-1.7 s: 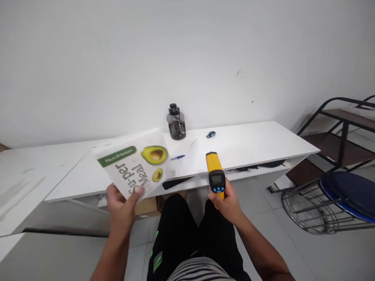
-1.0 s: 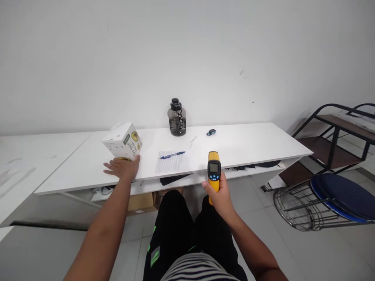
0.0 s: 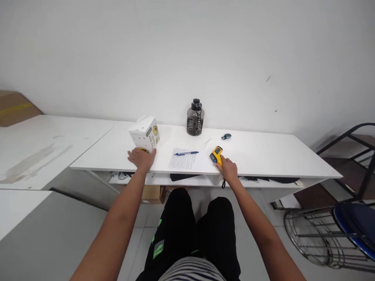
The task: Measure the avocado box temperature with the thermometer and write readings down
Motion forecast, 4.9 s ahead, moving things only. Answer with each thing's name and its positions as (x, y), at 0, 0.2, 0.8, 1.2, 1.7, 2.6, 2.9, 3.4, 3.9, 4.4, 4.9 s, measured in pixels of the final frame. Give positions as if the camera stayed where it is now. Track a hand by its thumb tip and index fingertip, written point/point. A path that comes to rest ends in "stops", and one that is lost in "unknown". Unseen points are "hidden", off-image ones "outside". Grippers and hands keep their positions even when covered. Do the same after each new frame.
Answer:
blue pen: (187, 153) (187, 153) (184, 154) (201, 159) stops
right hand: (216, 163)/(222, 156) (218, 157)/(223, 151) (194, 154)/(192, 153) (193, 154)/(193, 159) (195, 154)/(195, 159) (196, 156)/(198, 164) stops

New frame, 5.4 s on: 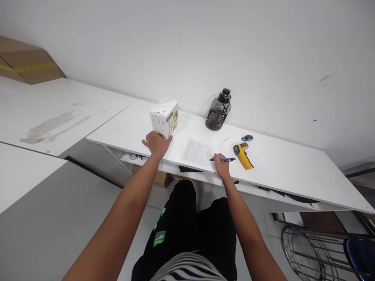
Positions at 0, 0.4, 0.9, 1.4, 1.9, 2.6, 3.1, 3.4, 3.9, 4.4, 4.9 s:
white avocado Super Meal box: (164, 119) (164, 119) (164, 119) (164, 119) (165, 119) (173, 142) (206, 177) (208, 180) (212, 185) (189, 171) (192, 174)
yellow infrared thermometer: (243, 155) (243, 155) (243, 155) (243, 155) (243, 150) (239, 166) (237, 205) (240, 211) (238, 208) (230, 190) (231, 189)
blue pen: (223, 159) (223, 158) (222, 160) (205, 149) (209, 151) stops
left hand: (170, 136)/(156, 132) (171, 136)/(156, 132) (169, 136)/(155, 133) (169, 136)/(155, 133) (168, 136)/(156, 133) (166, 151)/(160, 149) (188, 190)/(178, 174) (190, 194)/(181, 176) (192, 197)/(182, 179) (177, 185)/(166, 177) (177, 186)/(173, 177)
right hand: (215, 153)/(214, 161) (215, 154)/(216, 161) (216, 152)/(214, 151) (214, 153)/(213, 146) (234, 150)/(236, 146) (233, 171)/(233, 168) (230, 219)/(223, 198) (231, 228)/(225, 201) (231, 222)/(225, 207) (218, 197)/(220, 184) (218, 197)/(222, 187)

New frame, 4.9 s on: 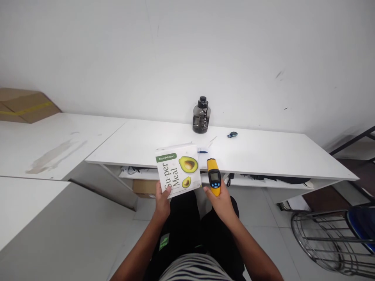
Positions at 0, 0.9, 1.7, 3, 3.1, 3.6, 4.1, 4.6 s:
white avocado Super Meal box: (178, 169) (172, 129) stops
yellow infrared thermometer: (214, 176) (225, 151) (226, 148) (228, 152) stops
blue pen: (203, 151) (203, 151) (203, 151) (208, 157) stops
left hand: (170, 185)/(167, 179) (174, 142)/(163, 140) (176, 144)/(165, 142) stops
right hand: (206, 187)/(210, 179) (224, 158)/(228, 152) (226, 155)/(230, 150) (200, 151)/(203, 159) stops

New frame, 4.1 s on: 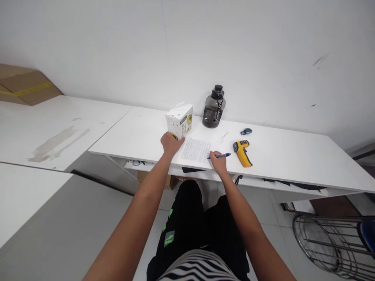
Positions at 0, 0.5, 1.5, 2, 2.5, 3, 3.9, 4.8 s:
white avocado Super Meal box: (180, 121) (180, 121) (179, 121) (179, 120) (179, 122) (176, 125) (210, 182) (208, 186)
yellow infrared thermometer: (243, 152) (243, 152) (243, 152) (243, 152) (242, 146) (239, 149) (249, 205) (245, 205)
blue pen: (220, 156) (220, 156) (228, 157) (207, 147) (215, 141) stops
left hand: (184, 138)/(173, 134) (184, 138)/(173, 134) (184, 138)/(173, 134) (183, 138)/(173, 134) (183, 138)/(173, 134) (178, 136)/(167, 136) (204, 207)/(188, 192) (202, 205)/(187, 193)
right hand: (211, 152)/(214, 160) (211, 152)/(215, 159) (221, 147)/(215, 151) (214, 152)/(214, 144) (231, 147)/(233, 144) (232, 152)/(240, 150) (255, 228)/(247, 224) (248, 221)/(237, 212)

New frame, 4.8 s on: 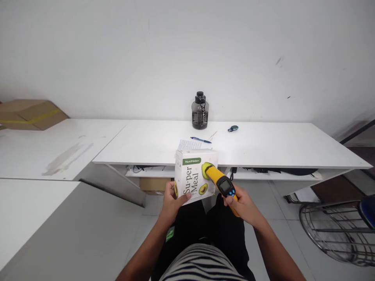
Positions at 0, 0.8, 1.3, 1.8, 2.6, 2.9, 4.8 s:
white avocado Super Meal box: (196, 176) (181, 168) (173, 130) (176, 131) (164, 128) (170, 129) (172, 128)
yellow infrared thermometer: (221, 183) (223, 174) (221, 163) (225, 149) (228, 147) stops
blue pen: (201, 140) (201, 140) (201, 140) (201, 140) (201, 140) (201, 140) (210, 145)
printed sheet of paper: (193, 145) (193, 145) (193, 145) (193, 145) (189, 142) (192, 153) (191, 145)
left hand: (190, 191)/(178, 185) (175, 181)/(165, 180) (170, 139)/(159, 140) (177, 145)/(167, 142) (170, 139)/(161, 140) (174, 143)/(162, 141) (180, 144)/(160, 133)
right hand: (224, 195)/(221, 193) (212, 183)/(217, 174) (217, 174)/(224, 164) (225, 157)/(229, 149) (195, 153)/(195, 147) (205, 156)/(206, 157) (204, 144)/(204, 147)

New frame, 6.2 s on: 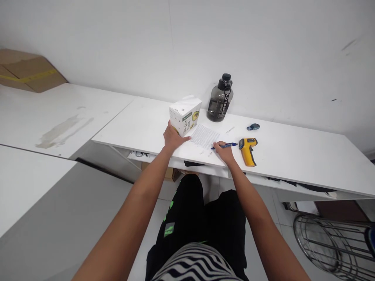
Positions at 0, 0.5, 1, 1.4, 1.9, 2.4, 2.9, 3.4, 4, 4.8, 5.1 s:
white avocado Super Meal box: (185, 116) (185, 116) (186, 116) (186, 116) (183, 116) (178, 116) (182, 141) (185, 154) (170, 170) (178, 119) (182, 112)
yellow infrared thermometer: (248, 151) (248, 151) (248, 151) (248, 151) (248, 151) (245, 148) (228, 197) (226, 224) outside (249, 147) (245, 141)
blue pen: (225, 145) (225, 144) (226, 145) (228, 145) (211, 141) stops
left hand: (191, 137)/(170, 119) (191, 137)/(170, 119) (191, 138)/(171, 120) (187, 133)/(171, 120) (186, 132)/(174, 125) (183, 129)/(172, 127) (183, 161)/(174, 153) (188, 181)/(173, 163) (166, 206)/(155, 176) (180, 130)/(167, 127) (183, 122)/(172, 120)
right hand: (214, 143)/(216, 149) (215, 141)/(216, 148) (216, 142)/(216, 148) (219, 138)/(217, 143) (225, 141)/(223, 134) (239, 152)/(243, 152) (224, 211)/(220, 199) (221, 234)/(213, 216) outside/(203, 244) (241, 157)/(248, 146) (238, 150)/(244, 143)

